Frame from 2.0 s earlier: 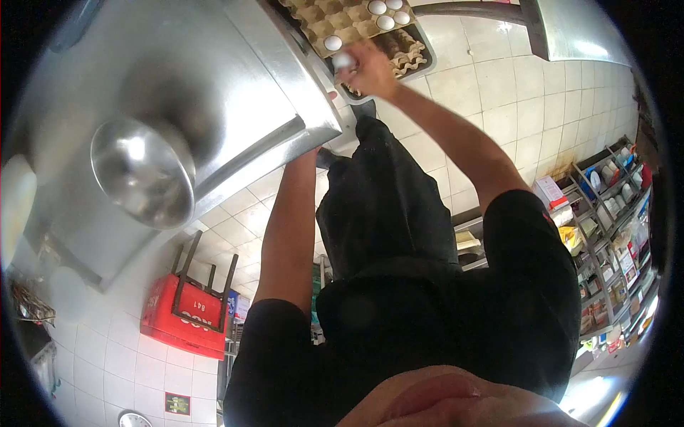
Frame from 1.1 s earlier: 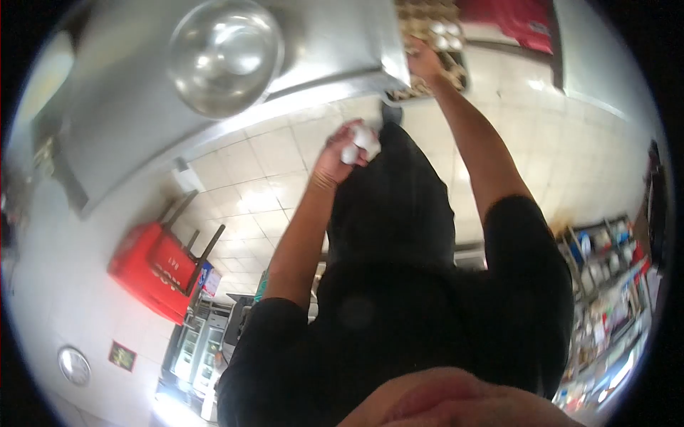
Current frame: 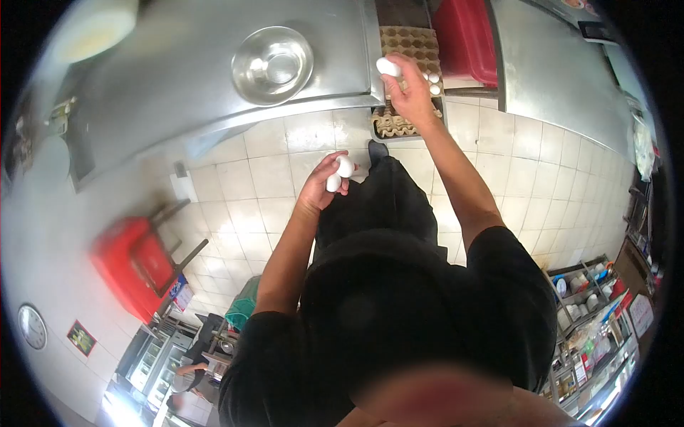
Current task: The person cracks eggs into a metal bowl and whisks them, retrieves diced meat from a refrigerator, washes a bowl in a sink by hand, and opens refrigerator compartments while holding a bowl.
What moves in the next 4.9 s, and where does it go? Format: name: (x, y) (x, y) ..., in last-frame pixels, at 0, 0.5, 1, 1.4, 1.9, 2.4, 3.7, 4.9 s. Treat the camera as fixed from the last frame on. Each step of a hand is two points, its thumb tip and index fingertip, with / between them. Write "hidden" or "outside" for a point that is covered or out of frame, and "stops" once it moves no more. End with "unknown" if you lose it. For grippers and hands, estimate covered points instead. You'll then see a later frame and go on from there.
white egg: (388, 67) (357, 33) (271, 36) (266, 42) (265, 46) (248, 32) (281, 27) (342, 56)
white egg: (344, 167) (294, 193) (266, 217) (268, 222) (279, 214) (276, 184) (260, 164) (384, 72)
white egg: (333, 183) (284, 214) (262, 237) (262, 240) (273, 234) (272, 209) (257, 192) (323, 157)
left hand: (336, 161)/(346, 153) (277, 197)/(287, 184) (251, 226)/(259, 211) (254, 230)/(261, 216) (264, 222)/(272, 208) (262, 195)/(268, 180) (246, 176)/(250, 160) (322, 137)/(327, 126)
right hand: (386, 75)/(391, 59) (312, 51)/(325, 27) (241, 66)/(250, 41) (234, 75)/(241, 53) (235, 75)/(248, 52) (208, 68)/(226, 44) (244, 53)/(256, 32) (385, 78)/(385, 56)

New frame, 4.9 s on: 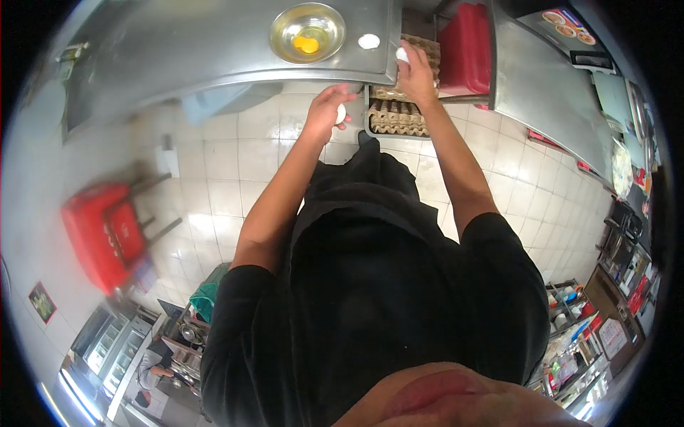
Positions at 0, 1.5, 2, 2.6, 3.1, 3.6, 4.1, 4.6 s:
white egg: (403, 56) (369, 58) stops
white egg: (340, 113) (320, 104) (412, 50) (321, 20) (343, 24) (362, 28) stops
left hand: (345, 93)/(348, 89) (301, 90)/(318, 88) (341, 81)/(353, 81) (296, 139)/(306, 136) (284, 174)/(290, 173) (279, 173)/(283, 172) (280, 185)/(284, 184) (284, 170)/(287, 169)
right hand: (403, 60)/(407, 43) (331, 86)/(338, 64) (402, 55)/(412, 42) (313, 25)/(315, 10) (283, 9)/(290, 7) (348, 14)/outside (291, 29)/(293, 25) (373, 18)/(372, 14)

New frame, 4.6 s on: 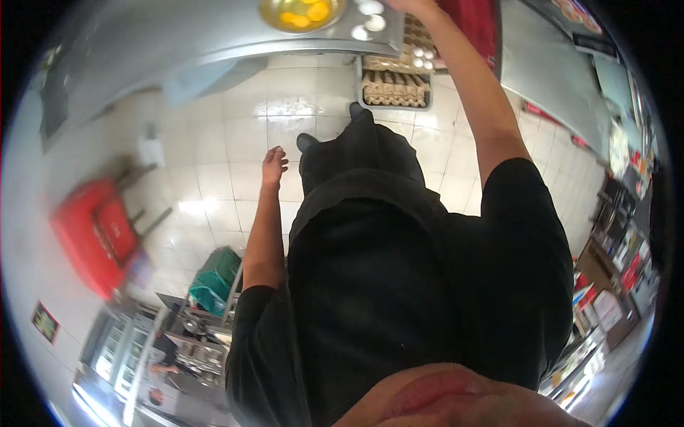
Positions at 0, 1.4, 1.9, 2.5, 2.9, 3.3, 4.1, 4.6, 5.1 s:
white egg: hidden (432, 28) outside outside outside stops
white egg: hidden hidden hidden hidden hidden (419, 59) (418, 65) (434, 26) outside
left hand: (279, 149)/(281, 148) (359, 92)/(356, 96) (310, 127)/(310, 126) (282, 159)/(284, 157) (289, 149)/(288, 147) (302, 129)/(301, 129) (300, 82)/(303, 82) (311, 94)/(313, 95) (287, 115)/(291, 113)
right hand: outside (438, 27)/(451, 18) outside outside outside (428, 55)/(436, 50) (417, 68)/(420, 57) (427, 25)/(440, 18) outside

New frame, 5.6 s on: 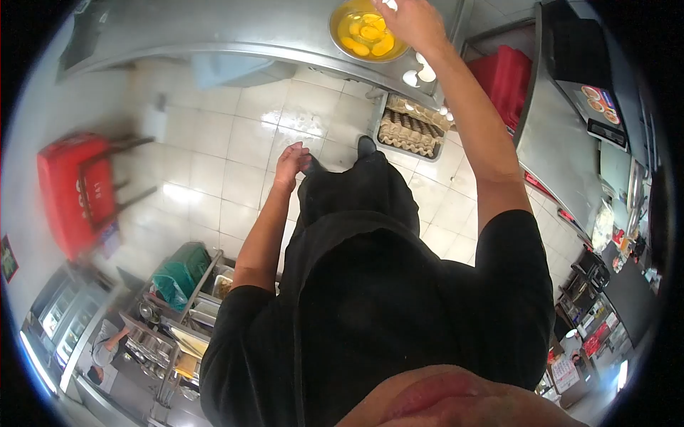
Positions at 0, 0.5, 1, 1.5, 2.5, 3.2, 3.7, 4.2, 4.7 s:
stainless steel mixing bowl: (369, 30) (369, 30) (369, 30) (366, 33) (322, 44) (202, 78) (127, 91) (92, 124) (76, 131)
white egg: (389, 4) (428, 43) (419, 44) (419, 44) hidden hidden hidden hidden hidden
white egg: hidden hidden (450, 116) (453, 114) (353, 18) outside (361, 20) (361, 20) hidden
left hand: (299, 145)/(303, 144) (310, 119)/(314, 115) (336, 52)/(339, 50) (342, 44)/(342, 45) (297, 69)/(290, 62) (185, 112)/(185, 103) (119, 122)/(120, 116) (88, 146)/(89, 143) (76, 148)/(75, 147)
right hand: (381, 1)/outside (443, 43)/(454, 29) (446, 119)/(454, 112) (452, 112)/(462, 111) (346, 21)/(356, 12) outside (223, 5)/outside (107, 67)/(111, 54) (86, 63)/(88, 55)

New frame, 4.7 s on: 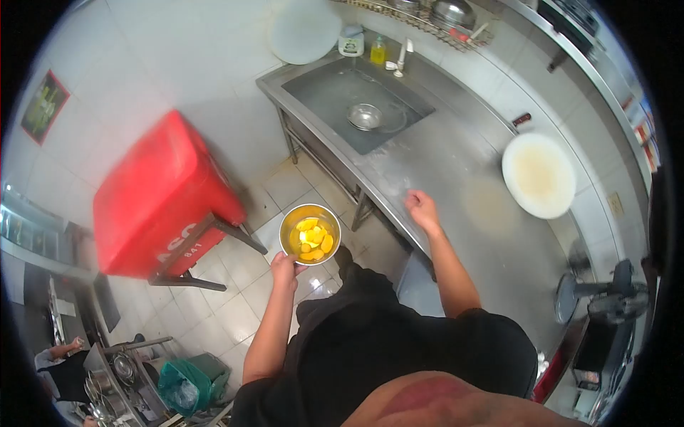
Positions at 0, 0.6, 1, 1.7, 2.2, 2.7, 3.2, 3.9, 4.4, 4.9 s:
stainless steel mixing bowl: (310, 234) (285, 166) (288, 145) (290, 149) (271, 165) (214, 265) (179, 331) (170, 420) outside outside
left hand: (296, 255)/(294, 252) (275, 180)/(274, 177) (277, 156)/(276, 153) (274, 160)/(274, 157) (256, 181)/(257, 181) (220, 283)/(219, 283) (192, 342)/(192, 345) (177, 424)/(178, 425) outside outside
right hand: (407, 201)/(410, 193) (351, 159)/(354, 158) (363, 99)/(359, 89) outside (297, 43)/(306, 44) (163, 184)/(157, 179) (157, 197)/(153, 185) (120, 394)/(120, 394) outside outside

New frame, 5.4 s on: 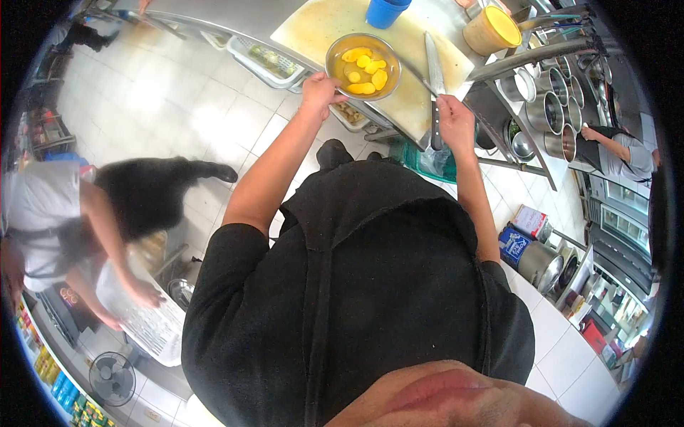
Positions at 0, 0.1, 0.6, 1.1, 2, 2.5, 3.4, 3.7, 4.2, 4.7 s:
stainless steel mixing bowl: (362, 67) (365, 66) (364, 61) (365, 60) (362, 61) (360, 61) (357, 62) (355, 63) (343, 62) (342, 65)
silver table knife: (419, 78) (407, 79) (407, 66) (387, 88) (408, 78) (393, 81) (406, 76) (379, 79) (412, 65) (438, 61)
left hand: (339, 81)/(339, 79) (342, 80)/(341, 78) (342, 75)/(341, 74) (343, 76)/(341, 76) (342, 77)/(339, 75) (339, 78)/(335, 78) (336, 80)/(332, 80) (334, 80)/(331, 79) (322, 79)/(320, 79) (318, 82)/(316, 79)
right hand: (439, 100)/(441, 96) (432, 96)/(433, 92) (416, 87)/(413, 89) (414, 90)/(411, 90) (421, 85)/(420, 87) (410, 91)/(408, 92) (414, 77)/(415, 79) (408, 82)/(407, 83) (432, 81)/(431, 77) (441, 96)/(443, 85)

